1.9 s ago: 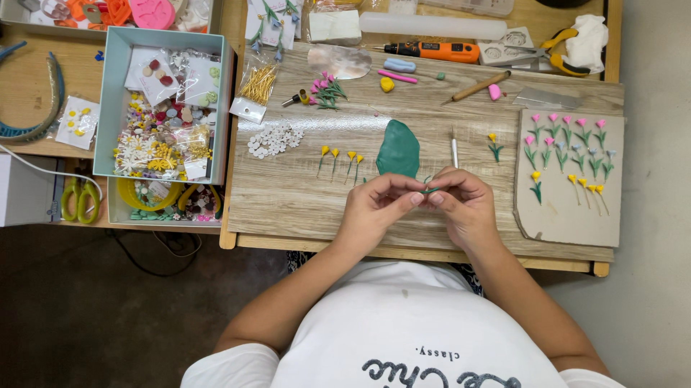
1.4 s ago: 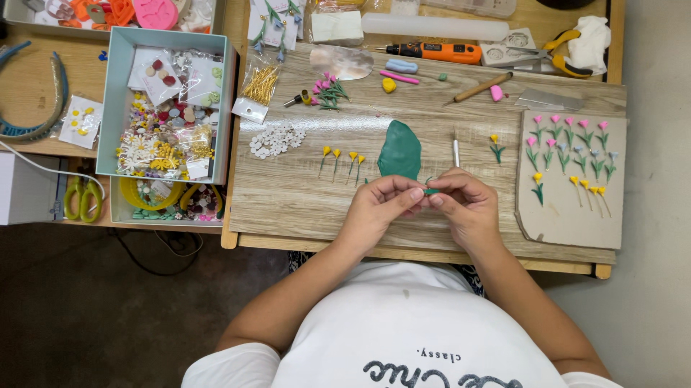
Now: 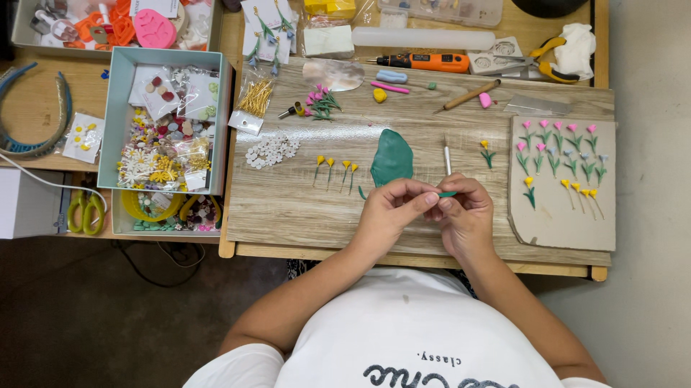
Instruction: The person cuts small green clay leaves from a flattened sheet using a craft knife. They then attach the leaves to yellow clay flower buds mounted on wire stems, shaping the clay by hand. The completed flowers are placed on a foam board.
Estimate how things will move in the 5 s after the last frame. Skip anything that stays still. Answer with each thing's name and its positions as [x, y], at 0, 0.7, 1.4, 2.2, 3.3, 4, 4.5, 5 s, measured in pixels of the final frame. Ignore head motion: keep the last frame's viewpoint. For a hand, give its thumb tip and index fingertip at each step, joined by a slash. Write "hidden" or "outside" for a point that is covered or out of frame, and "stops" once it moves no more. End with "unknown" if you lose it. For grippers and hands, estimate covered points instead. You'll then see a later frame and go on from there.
yellow clay flower bud on wire stem: [320, 166] [320, 166] [319, 166] [433, 174] [399, 189] hidden hidden [447, 159]
small green clay leaf: [447, 194] [427, 203] [422, 206] [438, 196] [465, 182] [474, 189] [489, 187] [469, 211]
left hand: [437, 197]/[439, 192] [321, 188]/[320, 182] [310, 182]/[305, 184] [424, 192]/[425, 184] [392, 175]/[395, 167] [427, 195]/[420, 189] [438, 178]/[434, 179] [415, 149]/[415, 147]
right hand: [439, 197]/[446, 189] [418, 204]/[424, 196] [411, 208]/[418, 200] [429, 196]/[437, 186] [459, 183]/[466, 177] [467, 190]/[469, 185] [485, 190]/[482, 184] [467, 214]/[442, 206]

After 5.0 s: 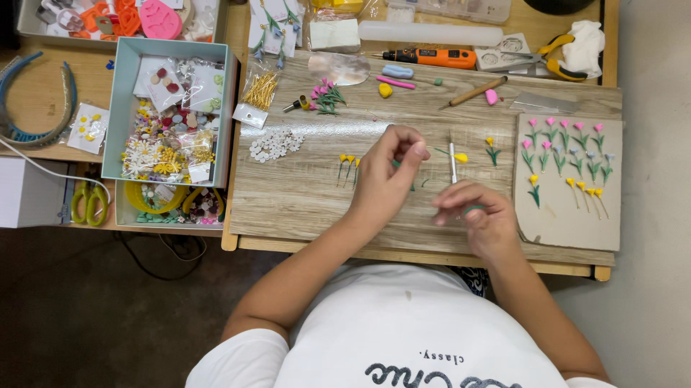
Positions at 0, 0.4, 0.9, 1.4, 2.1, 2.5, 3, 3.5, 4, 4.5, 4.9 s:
yellow clay flower bud on wire stem: [452, 155] [453, 162] [459, 163] [458, 164] [467, 172] [468, 172] [468, 175] [469, 177] [473, 196] [467, 204] [471, 212]
small green clay leaf: [473, 208] [460, 202] [480, 189] [472, 188] [465, 189] [464, 188] [464, 191] [465, 191] [463, 203] [461, 210] [461, 212]
left hand: [421, 144]/[421, 143] [421, 164]/[426, 168] [447, 188]/[448, 182] [442, 190]/[444, 189] [449, 194]/[452, 194] [449, 194]/[452, 194] [449, 197]/[450, 197] [450, 200]/[452, 197] [449, 200]/[453, 203] [451, 210]/[453, 202] [451, 213]/[451, 204]
right hand: [471, 211]/[446, 202] [453, 208]/[442, 166] [472, 194]/[453, 166] [467, 190]/[470, 178] [456, 193]/[458, 183] [452, 193]/[456, 185] [452, 197]/[459, 193] [454, 197]/[461, 194] [454, 203]/[458, 198] [456, 206]/[462, 182] [453, 210]/[464, 183]

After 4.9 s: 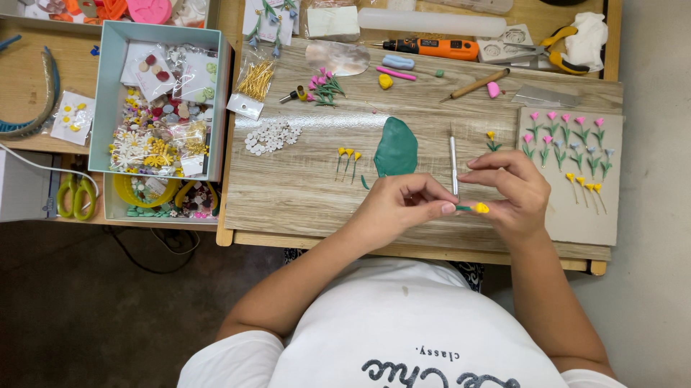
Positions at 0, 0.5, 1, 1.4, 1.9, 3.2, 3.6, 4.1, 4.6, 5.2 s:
yellow clay flower bud on wire stem: [475, 208] [480, 217] [477, 208] [448, 145] [451, 146] [447, 145] [451, 145] [452, 145] [454, 145] [453, 153]
small green clay leaf: [464, 208] [465, 216] [464, 212] [439, 159] [442, 160] [442, 156] [446, 157] [447, 157] [447, 158] [446, 169]
left hand: [455, 209]/[454, 200] [456, 216]/[456, 210] [455, 216]/[456, 209] [431, 167]/[431, 162] [435, 167]/[435, 161] [435, 181]/[437, 166] stops
right hand: [456, 206]/[467, 178] [460, 213]/[474, 195] [466, 205]/[475, 191] [440, 194]/[446, 169] [443, 201]/[449, 170] [437, 195]/[445, 169] [439, 195]/[445, 171] [445, 193]/[448, 168] [445, 193]/[448, 167] [445, 197]/[447, 178]

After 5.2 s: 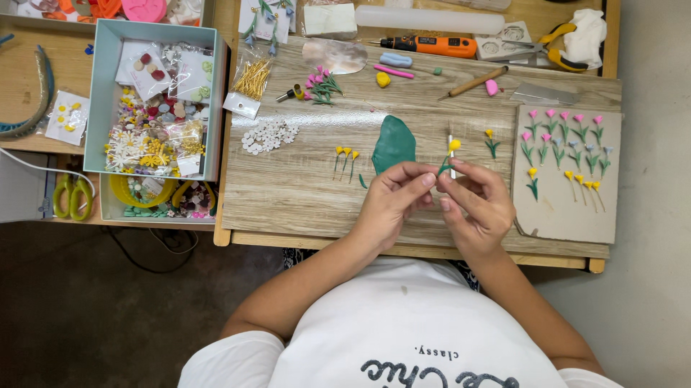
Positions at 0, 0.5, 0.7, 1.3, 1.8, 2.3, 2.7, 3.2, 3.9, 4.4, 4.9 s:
yellow clay flower bud on wire stem: [451, 151] [441, 155] [440, 150] [426, 168] [431, 165] [430, 163] [430, 163] [412, 167] [331, 152] stops
small green clay leaf: [444, 167] [444, 172] [441, 167] [438, 173] [436, 172] [436, 171] [433, 171] [419, 175] [337, 158] stops
left hand: [432, 177]/[436, 169] [433, 182]/[438, 178] [434, 179]/[436, 172] [432, 183]/[435, 177] [436, 185]/[437, 173] [435, 182]/[437, 172] [433, 184]/[433, 173] [422, 183]/[421, 180] [342, 167]/[339, 167] [339, 171]/[336, 169] [339, 173]/[336, 170]
right hand: [443, 196]/[445, 176] [443, 200]/[446, 183] [437, 188]/[442, 178] [444, 178]/[451, 176] [444, 179]/[441, 177] [443, 178]/[440, 177] [442, 178]/[437, 180] [426, 178]/[420, 181] [383, 190]/[379, 186] [362, 183]/[360, 180] [362, 180]/[375, 174]

